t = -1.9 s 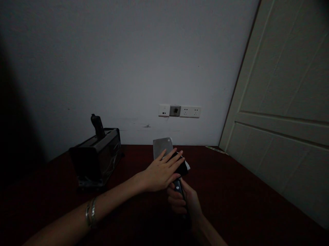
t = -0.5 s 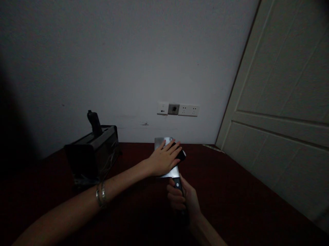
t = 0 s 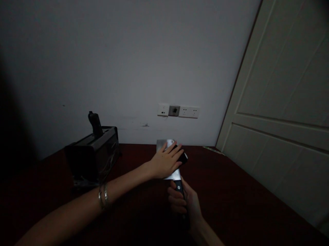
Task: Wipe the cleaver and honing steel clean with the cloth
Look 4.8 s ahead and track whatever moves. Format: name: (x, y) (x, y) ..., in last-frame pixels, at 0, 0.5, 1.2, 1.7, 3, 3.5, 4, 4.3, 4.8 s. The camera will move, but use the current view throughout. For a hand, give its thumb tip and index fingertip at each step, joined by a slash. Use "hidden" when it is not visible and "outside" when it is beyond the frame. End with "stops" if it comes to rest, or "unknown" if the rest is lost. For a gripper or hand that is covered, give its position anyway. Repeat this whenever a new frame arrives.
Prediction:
steel cleaver with black handle: (172, 173) (169, 172) (170, 171) (171, 167) (170, 172) (169, 173) (168, 172) (169, 166) (168, 167)
black and light gray cloth: (178, 156) (173, 149) (177, 161) (179, 167) (170, 143) (167, 142) (166, 129) (180, 168) (179, 164)
left hand: (182, 163)/(184, 151) (176, 157)/(178, 145) (177, 170)/(183, 155) (179, 176)/(186, 159) (171, 152)/(174, 139) (168, 152)/(173, 139) (163, 136)/(173, 126) (181, 182)/(189, 165) (182, 175)/(190, 162)

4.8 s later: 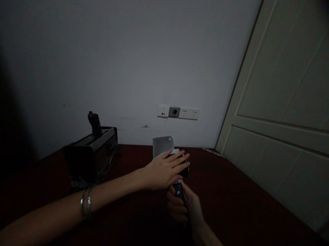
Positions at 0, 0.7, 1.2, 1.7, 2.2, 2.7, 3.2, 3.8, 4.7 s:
steel cleaver with black handle: (168, 169) (167, 175) (172, 172) (175, 170) (171, 173) (168, 173) (171, 169) (172, 163) (167, 160)
black and light gray cloth: (179, 166) (162, 140) (153, 140) (157, 170) (158, 168) (161, 133) (154, 181) (142, 208) (142, 208)
left hand: (182, 178)/(190, 164) (163, 145)/(169, 134) (153, 144)/(162, 134) (156, 173)/(170, 164) (162, 164)/(174, 155) (157, 124)/(161, 118) (156, 177)/(160, 173) (149, 171)/(150, 182) (163, 171)/(166, 186)
right hand: (180, 180)/(176, 193) (179, 181)/(175, 195) (184, 180)/(180, 191) (184, 177)/(182, 187) (181, 180)/(178, 190) (179, 178)/(176, 189) (181, 175)/(176, 186) (176, 169)/(169, 177) (162, 172)/(156, 173)

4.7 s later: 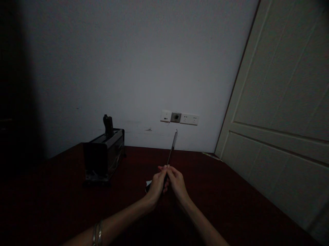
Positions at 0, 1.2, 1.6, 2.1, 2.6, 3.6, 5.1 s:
steel cleaver with black handle: (170, 157) (157, 160) (156, 161) (157, 159) (157, 160) (160, 165) (160, 166)
black and light gray cloth: (150, 186) hidden (178, 141) (152, 164) (152, 163) (167, 138) (159, 156)
left hand: (167, 166)/(169, 180) (148, 166)/(150, 184) (149, 167)/(149, 184) (148, 168)/(149, 185) (149, 169)/(150, 186) (150, 171)/(152, 190) (150, 170)/(152, 191)

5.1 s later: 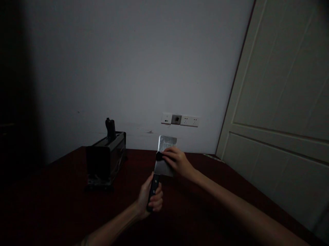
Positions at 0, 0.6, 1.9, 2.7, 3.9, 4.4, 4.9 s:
steel cleaver with black handle: (163, 168) (167, 170) (166, 168) (165, 162) (163, 161) stops
black and light gray cloth: (164, 157) (169, 143) (172, 151) (169, 169) (169, 164) (185, 169) (185, 169)
left hand: (154, 173)/(156, 193) (156, 174)/(158, 196) (154, 173)/(156, 194) (154, 172)/(157, 192) (153, 170)/(158, 188) (154, 170)/(161, 180) (163, 177)/(161, 182)
right hand: (165, 158)/(160, 153) (168, 144)/(164, 140) (172, 153)/(168, 148) (162, 173)/(159, 170) (164, 166)/(162, 165) (180, 166)/(180, 167) (180, 167)/(179, 167)

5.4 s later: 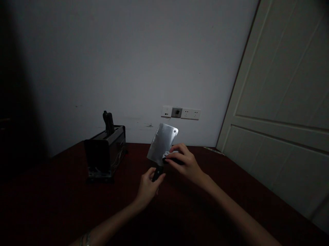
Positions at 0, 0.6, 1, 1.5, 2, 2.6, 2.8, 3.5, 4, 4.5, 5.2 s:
steel cleaver with black handle: (159, 153) (157, 156) (157, 155) (157, 155) (159, 154) (154, 148) (153, 146) (155, 146) (157, 148) (163, 144) (160, 142)
black and light gray cloth: (174, 159) (167, 163) (168, 164) (167, 164) (167, 165) (172, 179) (167, 186) (171, 188) stops
left hand: (165, 174)/(161, 175) (162, 176)/(162, 177) (163, 176)/(163, 176) (163, 176)/(163, 177) (163, 176)/(163, 174) (159, 165)/(159, 167) (159, 163)/(158, 166) (161, 161)/(162, 167) (163, 158)/(165, 164) (159, 153)/(164, 155) (163, 156)/(179, 152)
right hand: (169, 161)/(166, 159) (161, 167)/(159, 165) (162, 168)/(160, 167) (161, 167)/(159, 166) (161, 167)/(159, 166) (166, 180)/(166, 179) (162, 189)/(161, 187) (171, 176)/(168, 178) (158, 174)/(158, 181) (166, 165)/(170, 175) (186, 149)/(176, 167)

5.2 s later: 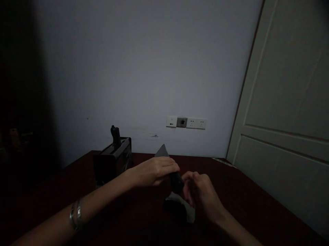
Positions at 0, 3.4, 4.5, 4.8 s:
steel cleaver with black handle: (166, 162) (109, 141) stops
left hand: (168, 177)/(185, 174) (110, 137)/(112, 135) (89, 129)/(90, 123) (93, 135)/(96, 130)
right hand: (191, 171)/(182, 189) (148, 198)/(146, 213) (113, 143)/(119, 136) (112, 144)/(116, 141)

